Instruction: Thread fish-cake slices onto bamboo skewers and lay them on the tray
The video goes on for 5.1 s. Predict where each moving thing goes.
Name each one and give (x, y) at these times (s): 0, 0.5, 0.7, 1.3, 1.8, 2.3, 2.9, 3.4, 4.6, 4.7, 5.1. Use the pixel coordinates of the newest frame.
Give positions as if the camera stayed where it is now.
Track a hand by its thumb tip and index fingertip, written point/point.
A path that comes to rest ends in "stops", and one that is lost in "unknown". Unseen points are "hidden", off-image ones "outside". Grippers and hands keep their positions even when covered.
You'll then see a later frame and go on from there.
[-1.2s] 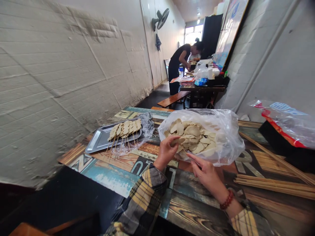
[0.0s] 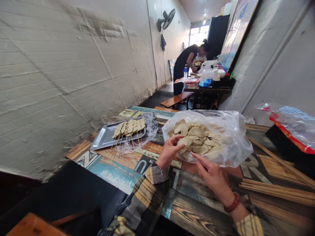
thin bamboo skewer: (190, 151) (190, 153) (190, 152) (190, 153) (191, 153) (191, 154) (191, 154) (190, 155) (189, 156) (190, 156) (193, 157)
beige fish-cake slice: (185, 144) (184, 145) (185, 144) (185, 145) (186, 145) (187, 145) (187, 145) (185, 148) (184, 148) (186, 148) (193, 150)
left hand: (187, 146)/(185, 137) (186, 145)/(184, 139) (186, 145)/(184, 140) (184, 144)/(184, 142) (186, 146)/(186, 144) (186, 144)/(185, 144) (187, 145)/(186, 143) (185, 143)/(185, 145) (186, 143)/(184, 147) (187, 144)/(185, 147) (194, 148)/(190, 152)
right hand: (197, 161)/(190, 154) (196, 161)/(191, 156) (197, 161)/(192, 156) (198, 163)/(192, 156) (198, 163)/(192, 157) (196, 161)/(192, 156) (196, 161)/(192, 159) (195, 160)/(192, 160) (194, 162)/(189, 160) (194, 161)/(190, 160) (195, 157)/(194, 164)

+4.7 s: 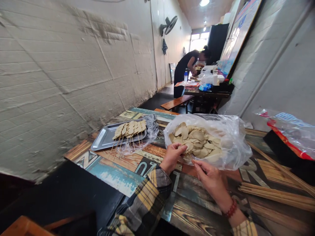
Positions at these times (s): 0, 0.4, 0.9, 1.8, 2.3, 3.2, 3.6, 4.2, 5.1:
thin bamboo skewer: (191, 159) (194, 159) (203, 149) (221, 142) (219, 142) (211, 146) (206, 149) (189, 156) (190, 155)
beige fish-cake slice: (187, 151) (194, 153) (202, 149) (221, 143) (220, 143) (212, 147) (207, 150) (191, 158) (191, 158)
beige fish-cake slice: hidden hidden hidden hidden hidden (191, 147) (190, 148) (181, 139) (183, 137)
left hand: (189, 146)/(186, 150) (196, 151)/(191, 155) (180, 139)/(181, 139) (196, 135)/(193, 131) (190, 138)/(188, 134) (185, 146)/(187, 146) (188, 145)/(185, 145) (181, 140)/(178, 137) (182, 140)/(179, 137)
right hand: (195, 164)/(190, 163) (196, 160)/(195, 167) (205, 156)/(203, 160) (224, 149)/(218, 152) (224, 149)/(216, 153) (214, 154)/(210, 156) (210, 157)/(207, 160) (195, 167)/(192, 168) (195, 165)/(192, 168)

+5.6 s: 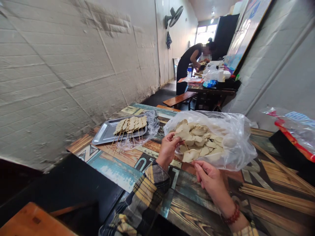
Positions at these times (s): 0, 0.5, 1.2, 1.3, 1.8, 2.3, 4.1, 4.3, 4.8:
beige fish-cake slice: (183, 134) (185, 137) (187, 139) stops
left hand: (182, 138)/(180, 134) (186, 138)/(183, 135) (188, 141)/(185, 135) (187, 140)/(184, 134) (184, 138)/(180, 134) stops

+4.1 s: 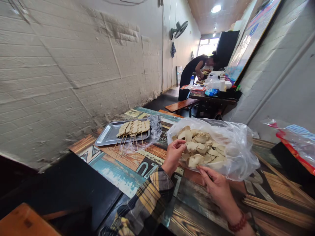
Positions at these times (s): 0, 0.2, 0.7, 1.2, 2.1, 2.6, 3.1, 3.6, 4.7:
left hand: (188, 146)/(186, 143) (188, 146)/(186, 143) (188, 146)/(186, 143) (189, 147)/(188, 145) (192, 147)/(192, 146) (190, 146)/(188, 146) (191, 148)/(189, 148) (193, 149)/(190, 150) (190, 144)/(192, 146)

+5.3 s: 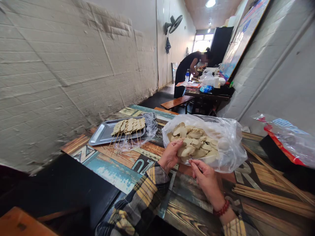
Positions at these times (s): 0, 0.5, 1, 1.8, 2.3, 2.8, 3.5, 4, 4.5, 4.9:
thin bamboo skewer: (188, 155) (185, 158) (187, 157) (196, 153) (208, 143) (205, 147) (204, 148) (190, 156) (185, 161) (185, 160)
beige fish-cake slice: (187, 151) (183, 149) (186, 152) (196, 153) (209, 148) (206, 151) (205, 152) (189, 158) (186, 163) (186, 163)
beige fish-cake slice: (183, 147) (180, 146) (184, 148) (194, 148) (208, 142) (205, 145) (203, 146) (187, 149) (182, 155) (183, 154)
beige fish-cake slice: hidden hidden hidden hidden hidden hidden (185, 142) (178, 138) (172, 136) (173, 136)
left hand: (185, 141)/(188, 140) (180, 139)/(182, 140) (186, 142)/(187, 144) (188, 145)/(186, 142) (182, 144)/(184, 138) (181, 145)/(181, 139) (182, 140)/(178, 141) (177, 139)/(176, 136) (172, 137)/(171, 134) (173, 137)/(170, 134)
right hand: (191, 162)/(188, 164) (189, 165)/(185, 167) (190, 164)/(187, 168) (200, 159)/(197, 164) (211, 155)/(205, 157) (208, 156)/(203, 159) (207, 157)/(202, 160) (194, 165)/(192, 170) (189, 169)/(187, 173) (190, 169)/(188, 173)

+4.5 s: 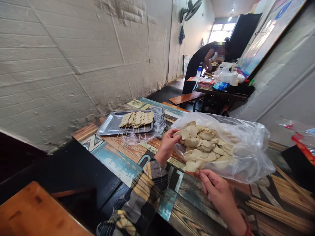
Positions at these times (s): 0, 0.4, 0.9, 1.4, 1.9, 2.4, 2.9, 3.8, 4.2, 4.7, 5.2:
beige fish-cake slice: (195, 166) (195, 165) (196, 164) (197, 163) (197, 164) (196, 164) (196, 164) (196, 163) (196, 163) (197, 161) (194, 159)
beige fish-cake slice: (183, 134) (184, 135) (185, 135) (187, 136) (186, 137) (188, 135) (189, 135) (191, 139) stops
left hand: (183, 136)/(181, 132) (183, 136)/(181, 132) (184, 136)/(182, 132) (187, 137)/(185, 134) (187, 138)/(184, 135) (184, 136)/(182, 136) (185, 137)/(183, 138) (187, 138)/(186, 139) (188, 140)/(185, 141) (189, 139)/(188, 139) (192, 141)/(189, 142)

